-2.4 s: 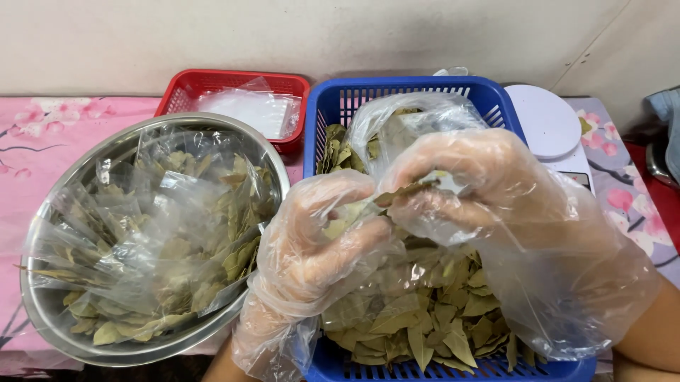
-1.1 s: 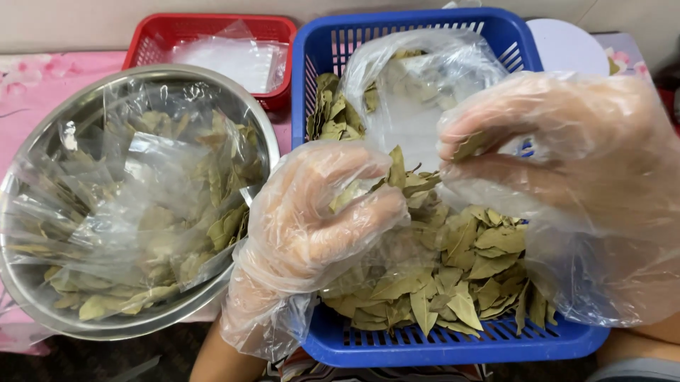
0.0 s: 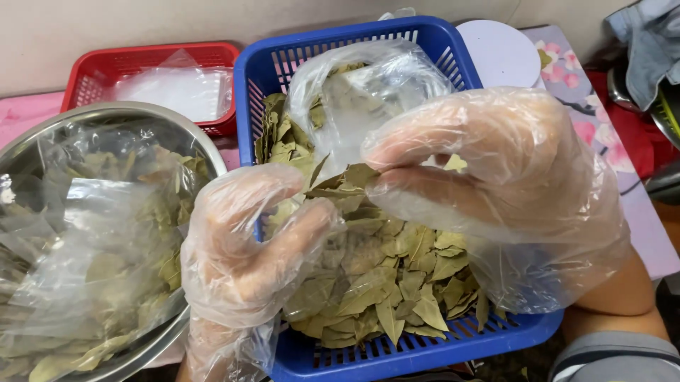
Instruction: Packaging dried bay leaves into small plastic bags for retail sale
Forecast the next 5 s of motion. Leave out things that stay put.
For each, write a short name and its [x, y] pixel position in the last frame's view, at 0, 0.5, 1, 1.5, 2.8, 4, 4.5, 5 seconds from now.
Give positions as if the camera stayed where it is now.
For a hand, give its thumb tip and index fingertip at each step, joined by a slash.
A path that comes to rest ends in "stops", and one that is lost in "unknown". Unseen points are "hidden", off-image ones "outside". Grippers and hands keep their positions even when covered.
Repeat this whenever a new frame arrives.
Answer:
small clear plastic bag: [335, 249] [336, 241] [337, 242] [332, 253] [323, 259] [318, 269] [328, 274] [336, 270]
bunch of dried bay leaves: hidden hidden hidden hidden hidden hidden [478, 144] [357, 203]
left hand: [329, 216]/[284, 184] [333, 227]/[289, 191] [329, 231]/[298, 191] [336, 219]/[316, 202] [312, 212]/[286, 172] [317, 219]/[300, 220] [324, 215]/[322, 233] [338, 232]/[313, 222]
right hand: [379, 183]/[380, 154] [372, 189]/[374, 172] [366, 183]/[361, 168] [376, 203]/[351, 209] [384, 208]/[361, 190] [407, 225]/[449, 249] [489, 98]/[479, 100] [381, 186]/[360, 187]

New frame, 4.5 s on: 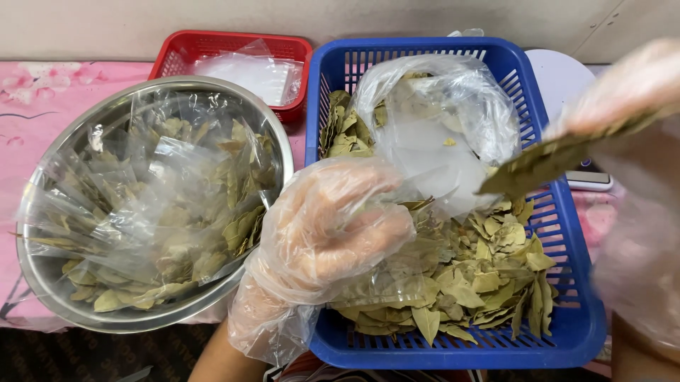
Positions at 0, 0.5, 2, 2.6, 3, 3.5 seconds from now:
bunch of dried bay leaves: [552, 159] [427, 197] hidden hidden hidden hidden
left hand: [392, 203]/[401, 214] [398, 222]/[391, 205] [387, 200]/[382, 200] [406, 231]/[384, 184] [397, 247]/[378, 181] [398, 249]/[384, 201]
right hand: [573, 118]/[561, 119] [454, 183]/[431, 183] [461, 186]/[430, 174] [447, 191]/[437, 193] [494, 156]/[456, 174] [456, 210]/[438, 144]

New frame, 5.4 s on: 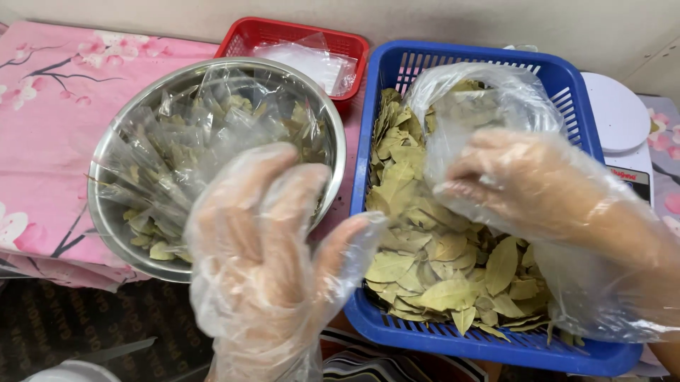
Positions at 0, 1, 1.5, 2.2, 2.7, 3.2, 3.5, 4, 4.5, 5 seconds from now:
small clear plastic bag: [457, 170] [460, 234] [461, 258] [454, 264] [447, 260] [454, 263] [450, 258] [442, 257] [466, 251] [435, 204]
left hand: [375, 202]/[307, 153] [462, 214]/[458, 192] [442, 219]/[464, 227] [471, 242]/[450, 222] [441, 252]/[448, 209] [453, 238]/[462, 228] [443, 219]/[443, 223] [457, 215]/[458, 221] [472, 227]/[475, 244] [426, 155]/[443, 187]
right hand: [451, 190]/[454, 183] [493, 214]/[497, 216] [488, 251]/[515, 242] [487, 232]/[493, 225] [467, 278]/[530, 248] [464, 268]/[527, 248] [459, 282]/[524, 249] [485, 269]/[472, 218] [491, 215]/[495, 226] [493, 297]/[505, 246]

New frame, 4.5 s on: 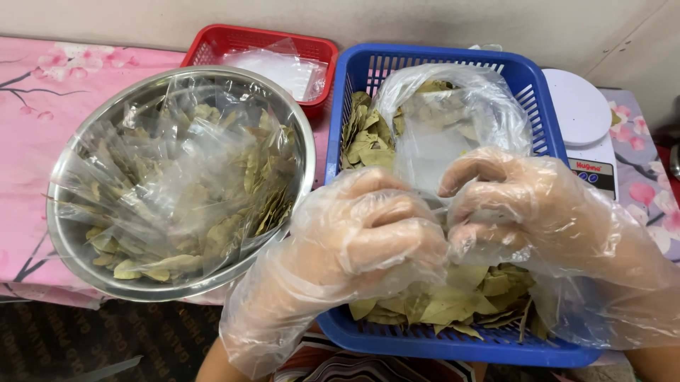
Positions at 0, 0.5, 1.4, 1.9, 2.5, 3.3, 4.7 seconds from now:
small clear plastic bag: [430, 255] [391, 211] [401, 209] [387, 211] [395, 221] [400, 214] [393, 218]
bunch of dried bay leaves: hidden hidden hidden [454, 247] [564, 140] hidden hidden
left hand: [428, 233]/[434, 249] [379, 163]/[398, 193] [412, 218]/[418, 204] [395, 202]/[403, 200] [412, 203]/[427, 206] [411, 214]/[415, 212] [400, 212]/[403, 202]
right hand: [457, 216]/[462, 227] [468, 296]/[479, 245] [449, 300]/[409, 237] [455, 262]/[438, 243] [517, 158]/[544, 178] [461, 184]/[446, 162] [450, 277]/[449, 231]

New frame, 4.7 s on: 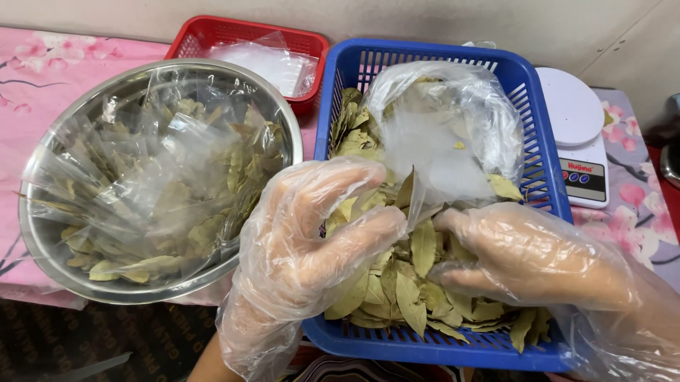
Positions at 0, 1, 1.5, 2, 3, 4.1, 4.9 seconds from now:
small clear plastic bag: [382, 223] [389, 226] [389, 224] [387, 226] [380, 238] [375, 221] [381, 225]
left hand: [390, 217]/[392, 208] [391, 212]/[411, 216] [407, 219]/[407, 213] [400, 221]/[402, 217] [405, 230]/[411, 229] [391, 215]/[381, 198] [394, 229]/[396, 221]
right hand: [442, 279]/[442, 232] [518, 152]/[505, 134] [482, 180]/[492, 177] [531, 239]/[485, 234] [445, 199]/[425, 184] [439, 281]/[463, 225] [449, 250]/[441, 248]

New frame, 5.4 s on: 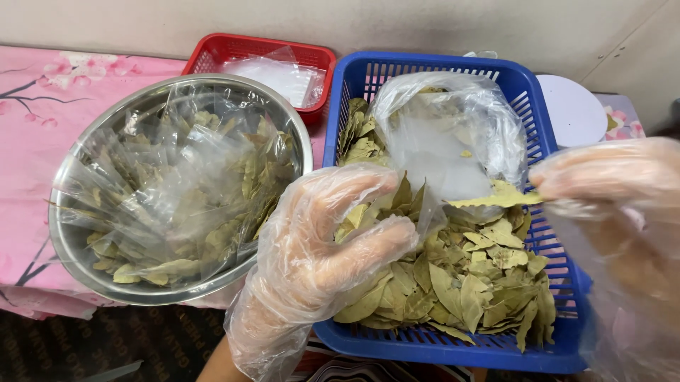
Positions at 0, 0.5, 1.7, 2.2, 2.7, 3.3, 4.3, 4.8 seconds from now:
small clear plastic bag: [391, 225] [393, 234] [376, 218] [379, 219] [389, 223] [396, 226] [406, 218] [415, 221]
dried bay leaf: [495, 197] [444, 192] hidden hidden hidden hidden hidden hidden
bunch of dried bay leaves: hidden hidden hidden [499, 222] [452, 169] [419, 197] hidden hidden
left hand: [407, 230]/[390, 195] [409, 221]/[414, 222] [394, 213]/[391, 206] [399, 227]/[386, 196] [413, 231]/[395, 184] [417, 236]/[391, 186] [420, 224]/[416, 200] [410, 218]/[411, 204]
right hand: [575, 201]/[552, 184] [502, 174]/[484, 146] [444, 289]/[444, 269] [491, 234]/[480, 221] [470, 165]/[466, 147] [462, 190]/[441, 178] [477, 209]/[457, 190] [471, 201]/[487, 170]

